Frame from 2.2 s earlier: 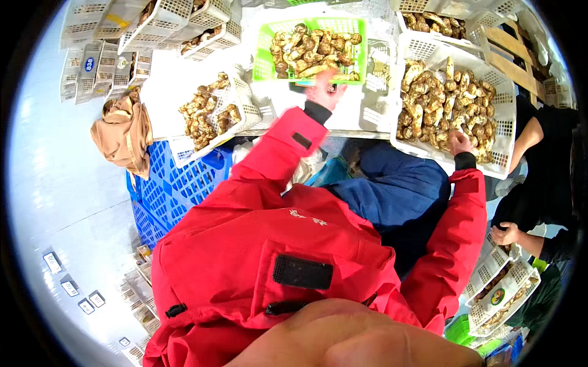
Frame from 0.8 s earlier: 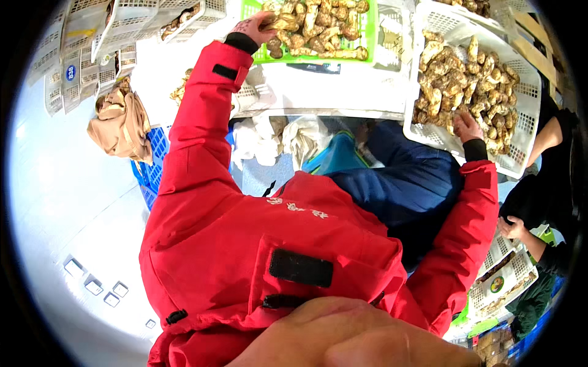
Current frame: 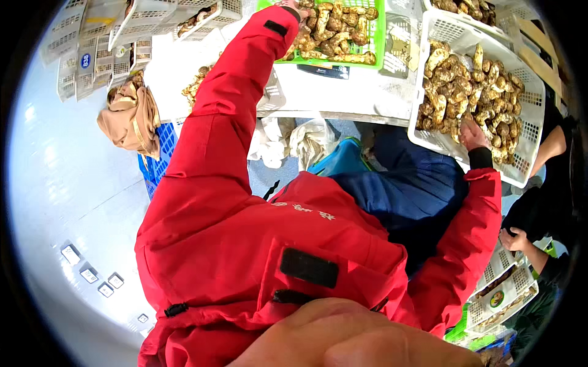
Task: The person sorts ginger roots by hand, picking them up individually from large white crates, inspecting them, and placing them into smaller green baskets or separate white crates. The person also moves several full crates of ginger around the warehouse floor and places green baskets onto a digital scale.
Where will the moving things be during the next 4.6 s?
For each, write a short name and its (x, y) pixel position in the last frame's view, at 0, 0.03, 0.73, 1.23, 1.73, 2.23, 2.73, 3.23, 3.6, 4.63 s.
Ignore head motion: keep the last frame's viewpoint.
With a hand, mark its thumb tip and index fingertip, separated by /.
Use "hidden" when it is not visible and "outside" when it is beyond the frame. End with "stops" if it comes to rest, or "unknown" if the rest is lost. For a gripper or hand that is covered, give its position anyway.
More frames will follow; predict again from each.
slender brown mushroom-shaped root: hidden hidden (323, 13) (295, 23) (286, 70) (285, 80) (341, 89) (369, 109) (411, 96) (403, 100)
left hand: (302, 11)/(284, 2) (296, 9)/(278, 2) (329, 12)/(306, 6) (287, 18)/(293, 15) (264, 63)/(276, 57) (267, 70)/(280, 65) (342, 91)/(344, 81) (378, 83)/(383, 84) (422, 73)/(428, 80) (413, 76)/(422, 84)
right hand: (463, 124)/(462, 120) (462, 124)/(460, 120) (460, 126)/(461, 123) (459, 123)/(460, 121) (473, 122)/(472, 116) (474, 121)/(474, 118) (478, 129)/(479, 125) (465, 122)/(465, 118) (498, 127)/(497, 124) (478, 113)/(476, 106)

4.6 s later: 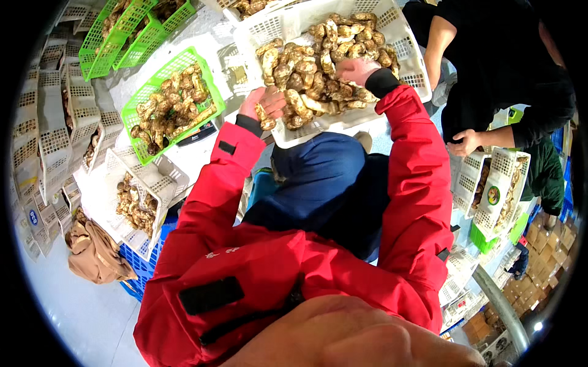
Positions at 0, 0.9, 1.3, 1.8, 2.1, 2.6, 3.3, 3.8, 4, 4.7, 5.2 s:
slender brown mushroom-shaped root: (265, 117) hidden hidden hidden hidden hidden outside outside outside (162, 20) (158, 8)

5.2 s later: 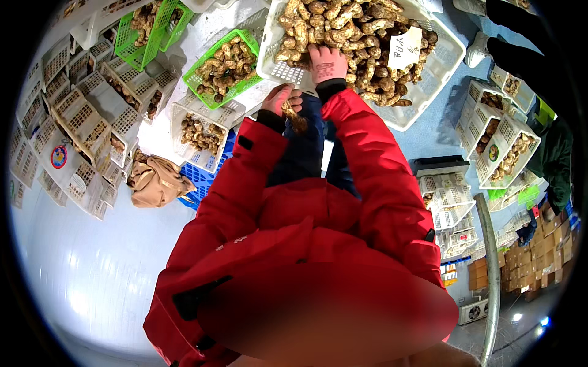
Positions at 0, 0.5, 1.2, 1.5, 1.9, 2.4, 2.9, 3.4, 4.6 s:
slender brown mushroom-shaped root: (294, 117) (340, 74) (274, 123) (274, 131) (312, 146) (292, 147) (276, 152) (272, 150) (311, 164)
brown root with a dark round cap: hidden hidden hidden hidden hidden hidden hidden (258, 54) (257, 137)
left hand: (287, 87)/(292, 86) (327, 84)/(325, 63) (259, 91)/(273, 91) (256, 101)/(268, 100) (288, 124)/(302, 121) (268, 131)/(280, 126) (259, 138)/(270, 134) (255, 133)/(266, 129) (290, 153)/(296, 148)
right hand: (316, 58)/(316, 48) (365, 67)/(352, 65) (363, 78)/(356, 77) (353, 81)/(349, 81) (343, 74)/(342, 67) (255, 75)/(255, 71) (259, 58)/(255, 50) (264, 63)/(261, 56) (257, 143)/(259, 133)

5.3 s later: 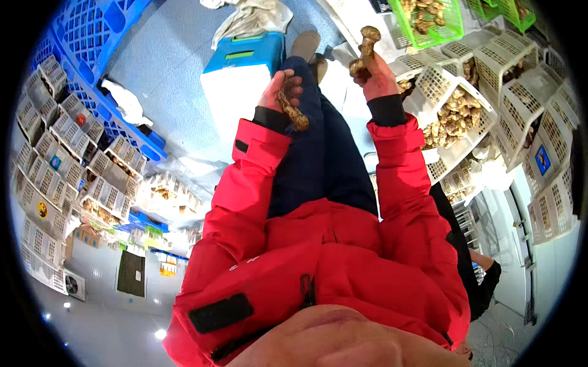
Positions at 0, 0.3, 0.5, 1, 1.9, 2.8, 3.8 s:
slender brown mushroom-shaped root: (292, 110) (305, 110) (310, 102) (321, 74) (360, 38) (375, 33) (384, 87)
brown root with a dark round cap: (367, 51) (422, 34) (424, 20) hidden hidden hidden hidden
pale root with a round golden cap: hidden hidden hidden (403, 17) outside outside (369, 61)
tan root with a round cap: hidden hidden hidden hidden hidden (422, 22) (374, 58)
left hand: (276, 73)/(290, 73) (296, 71)/(309, 75) (306, 62)/(317, 67) (322, 31)/(331, 41) (382, 9)/(376, 13) outside/(392, 8) (382, 75)/(386, 76)
right hand: (370, 58)/(360, 53) (431, 38)/(426, 34) (432, 26)/(426, 25) (399, 14)/(402, 25) (400, 13)/(395, 16) (429, 37)/(419, 31) (375, 84)/(381, 71)

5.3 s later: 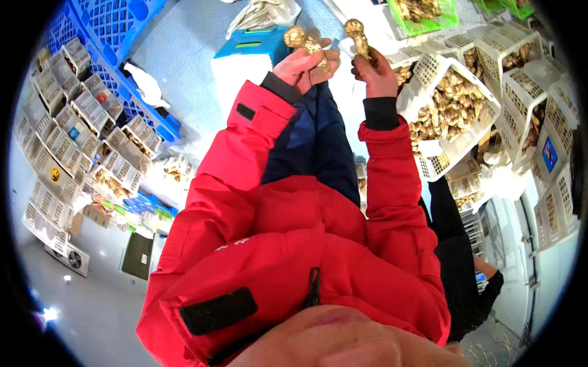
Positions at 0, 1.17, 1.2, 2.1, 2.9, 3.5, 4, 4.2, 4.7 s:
pale root with a round golden cap: (301, 40) (393, 79) (394, 79) (421, 80) (415, 84) (420, 106) (413, 96) (415, 96) (425, 112)
tan root with a round cap: (357, 39) (402, 88) (403, 88) (423, 93) hidden hidden hidden hidden hidden
tan root with a round cap: hidden hidden hidden hidden (403, 102) (417, 114) (414, 107) (415, 108) hidden
thick mottled brown root: hidden hidden hidden hidden hidden hidden hidden (419, 120) (423, 142)
left hand: (317, 53)/(329, 43) (401, 101)/(399, 95) (402, 101)/(400, 96) (422, 106)/(415, 97) (417, 102)/(411, 99) (417, 125)/(415, 121) (412, 115)/(406, 111) (414, 118)/(407, 112) (426, 129)/(416, 128)
right hand: (359, 58)/(363, 49) (408, 125)/(417, 121) (411, 126)/(418, 122) (425, 107)/(431, 101) (398, 109)/(405, 109) (407, 127)/(400, 117) (394, 130)/(405, 125) (409, 125)/(414, 115) (427, 148)/(429, 134)

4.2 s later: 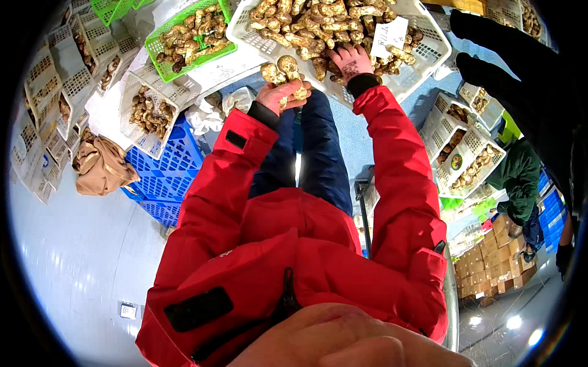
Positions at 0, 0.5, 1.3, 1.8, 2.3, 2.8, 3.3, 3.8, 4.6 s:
green plastic basket of roots: (191, 39) (191, 39) (191, 39) (191, 39) (191, 39) (191, 39) (191, 39) (191, 39) (213, 27)
pale root with a round golden cap: (273, 75) (290, 68) (274, 74) (193, 101) (217, 127) (216, 127) (233, 147) (251, 166) (247, 174)
thick mottled brown root: (345, 44) (348, 65) (302, 61) hidden hidden hidden hidden hidden hidden
long root with a thick pale stem: hidden hidden hidden hidden hidden (209, 46) (234, 134) (250, 156) (248, 163)
left hand: (295, 82)/(301, 77) (310, 72)/(320, 73) (294, 84)/(291, 74) (203, 86)/(208, 83) (220, 120)/(226, 116) (219, 123)/(227, 119) (236, 141)/(240, 133) (253, 162)/(255, 152) (252, 171)/(255, 163)
right hand: (344, 60)/(336, 50) (356, 64)/(345, 49) (342, 66)/(333, 59) (247, 75)/(243, 70) (234, 24)/(232, 10) (215, 46)/(219, 33) (253, 136)/(244, 126) (265, 129)/(261, 121) (252, 33)/(258, 26)

